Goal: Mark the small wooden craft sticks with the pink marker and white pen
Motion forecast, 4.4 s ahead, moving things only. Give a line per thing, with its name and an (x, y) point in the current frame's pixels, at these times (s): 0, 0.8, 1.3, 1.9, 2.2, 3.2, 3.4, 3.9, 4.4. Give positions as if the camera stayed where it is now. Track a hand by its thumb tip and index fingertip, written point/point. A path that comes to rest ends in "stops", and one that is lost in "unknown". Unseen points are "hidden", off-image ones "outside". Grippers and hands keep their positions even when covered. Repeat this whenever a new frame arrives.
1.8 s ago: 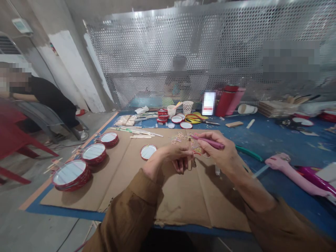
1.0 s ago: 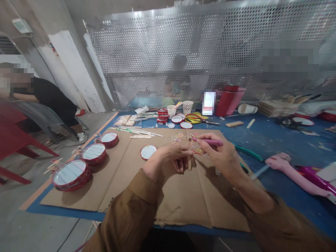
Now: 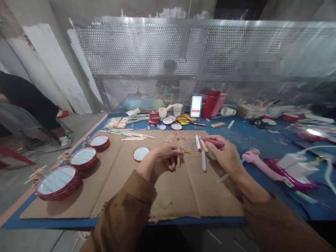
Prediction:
pink marker: (214, 142) hidden hidden (211, 159) stops
white pen: (204, 160) (194, 166) (191, 145) (186, 148) (185, 149) (183, 149) (183, 149) (187, 149) (183, 149)
right hand: (206, 141)/(203, 140) (198, 156)/(195, 158) (188, 134)/(189, 140) (184, 143)/(184, 146) stops

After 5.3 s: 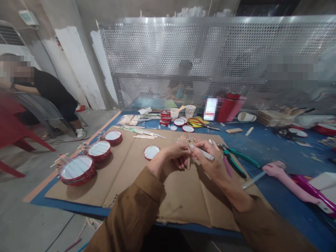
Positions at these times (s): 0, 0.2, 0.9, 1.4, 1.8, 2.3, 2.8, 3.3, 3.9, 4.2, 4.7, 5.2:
left hand: (196, 155)/(189, 166) (197, 154)/(190, 165) (196, 153)/(192, 162) (198, 152)/(192, 161) (197, 152)/(192, 162) (195, 151)/(192, 160) (194, 152)/(193, 160) (195, 152)/(193, 159) (198, 153)/(192, 161) stops

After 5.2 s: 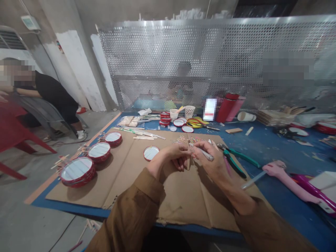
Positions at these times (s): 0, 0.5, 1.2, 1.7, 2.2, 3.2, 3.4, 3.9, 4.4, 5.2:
left hand: (198, 153)/(191, 163) (198, 153)/(190, 165) (195, 153)/(192, 163) (195, 154)/(192, 163) (196, 154)/(192, 161) (194, 154)/(192, 162) (193, 154)/(192, 162) (194, 154)/(192, 162) (194, 154)/(191, 163) (189, 156)/(184, 159)

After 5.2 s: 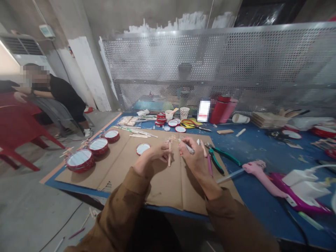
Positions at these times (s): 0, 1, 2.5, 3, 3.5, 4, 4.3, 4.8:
white pen: (187, 147) (186, 165) (191, 171) (184, 174) (186, 187) (185, 185) stops
small wooden craft stick: (170, 154) (165, 172) (168, 175) (169, 173) stops
left hand: (176, 153)/(171, 155) (170, 166)/(168, 172) (170, 171)/(169, 178) (172, 173)/(168, 180) stops
right hand: (182, 142)/(180, 144) (178, 159)/(176, 158) (184, 166)/(183, 163) (179, 167)/(178, 165) (180, 176)/(175, 175) (177, 176)/(175, 176) stops

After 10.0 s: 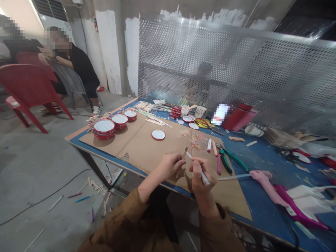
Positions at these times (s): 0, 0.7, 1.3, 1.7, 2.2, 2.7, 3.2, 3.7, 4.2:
right hand: (194, 162)/(189, 161) (193, 162)/(189, 160) (196, 162)/(191, 161) (193, 162)/(188, 160) (195, 162)/(191, 161) (193, 162)/(189, 160) (192, 162)/(188, 159) (193, 162)/(189, 161) (201, 162)/(195, 161)

